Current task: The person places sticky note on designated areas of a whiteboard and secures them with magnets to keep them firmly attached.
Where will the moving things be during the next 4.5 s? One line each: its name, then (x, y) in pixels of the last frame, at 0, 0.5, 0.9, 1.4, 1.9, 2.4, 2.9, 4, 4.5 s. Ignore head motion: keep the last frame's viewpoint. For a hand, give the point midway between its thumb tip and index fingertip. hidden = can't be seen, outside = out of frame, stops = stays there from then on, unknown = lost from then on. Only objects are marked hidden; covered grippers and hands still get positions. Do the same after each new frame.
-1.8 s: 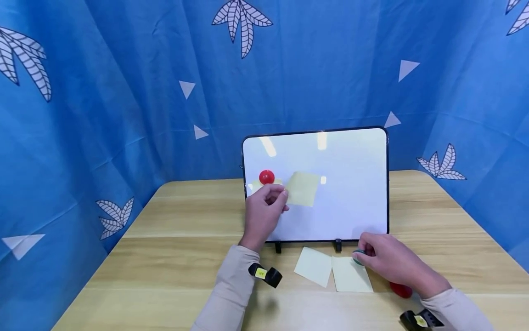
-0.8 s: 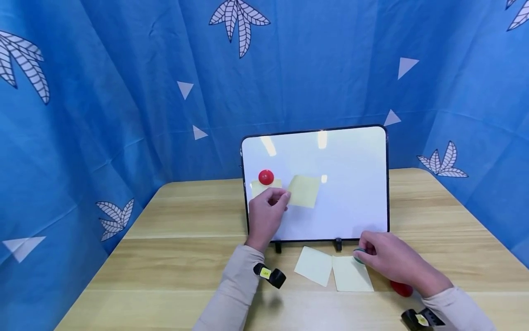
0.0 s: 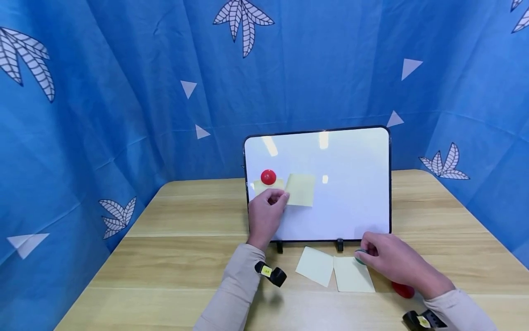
green round magnet: (361, 257) (359, 257) (354, 249) (340, 236) (331, 221) (326, 212) (321, 199) (306, 185) (302, 182)
right hand: (358, 256) (356, 255) (351, 248) (341, 239) (333, 224) (329, 216) (325, 202) (309, 187) (306, 185)

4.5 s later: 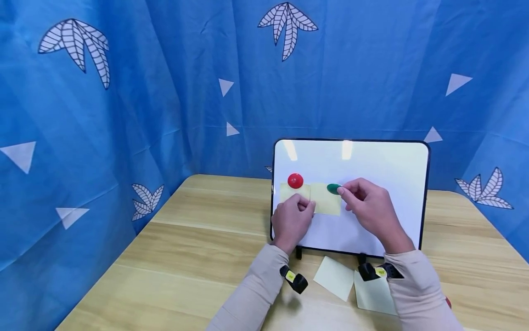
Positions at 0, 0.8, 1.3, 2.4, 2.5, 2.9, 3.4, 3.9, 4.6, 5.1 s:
left hand: (310, 205) (311, 205) (310, 205) (310, 205) (310, 205) (310, 205) (309, 207) (313, 211) (319, 233) (318, 249)
right hand: (338, 192) (332, 188) (331, 187) (331, 187) (331, 188) (331, 187) (334, 186) (336, 194) (349, 215) (356, 231)

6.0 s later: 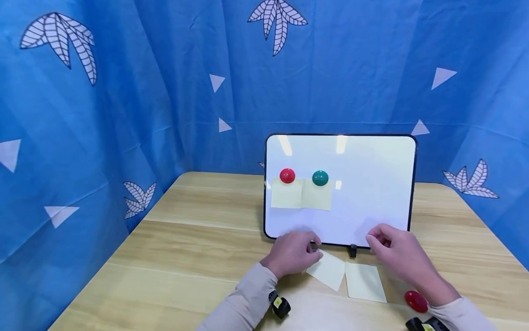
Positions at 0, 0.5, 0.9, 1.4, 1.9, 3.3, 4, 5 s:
red round magnet: (425, 288) (425, 288) (425, 288) (425, 288) (425, 288) (426, 285) (418, 279) (415, 274)
left hand: (318, 253) (318, 258) (317, 265) (316, 269) (316, 269) (317, 262) (315, 262) (319, 254)
right hand: (366, 239) (380, 251) (400, 251) (414, 258) (416, 268) (423, 285) (414, 279) (410, 274)

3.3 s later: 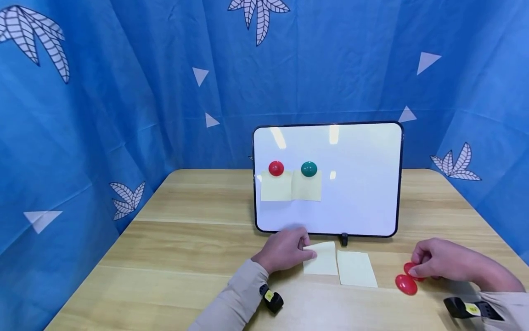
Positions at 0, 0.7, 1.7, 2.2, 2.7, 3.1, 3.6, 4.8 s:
pale yellow sticky note: (321, 258) (320, 256) (323, 254) (326, 256) (326, 252) (325, 247) (324, 238) (327, 230)
red round magnet: (412, 270) (405, 265) (402, 260) (403, 259) (402, 258) (399, 258) stops
left hand: (307, 253) (306, 253) (309, 246) (310, 248) (310, 244) (310, 239) (307, 234) (310, 225)
right hand: (411, 270) (402, 264) (398, 260) (399, 259) (398, 258) (395, 257) (394, 257) (391, 255)

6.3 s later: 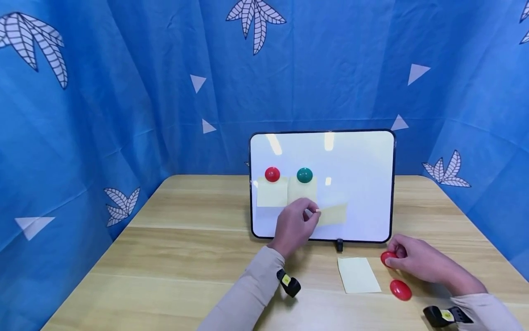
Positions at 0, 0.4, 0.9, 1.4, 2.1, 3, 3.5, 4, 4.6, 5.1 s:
pale yellow sticky note: (332, 215) (335, 212) (333, 204) (334, 196) (333, 190) (333, 191) (334, 190) stops
left hand: (316, 213) (318, 209) (318, 201) (319, 193) (319, 186) (317, 181) (322, 186) (326, 189) stops

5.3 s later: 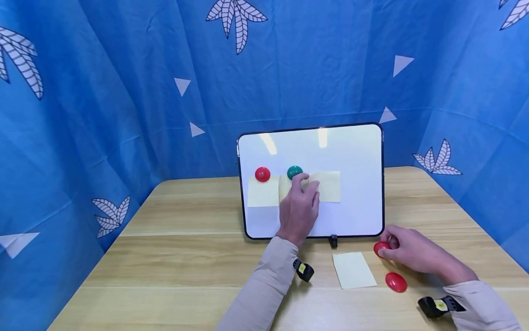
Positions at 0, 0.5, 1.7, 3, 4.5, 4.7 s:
red round magnet: (382, 249) (381, 246) (374, 222) (341, 184) (324, 176) (323, 176)
right hand: (378, 251) (378, 248) (372, 224) (342, 185) (324, 177) (324, 177)

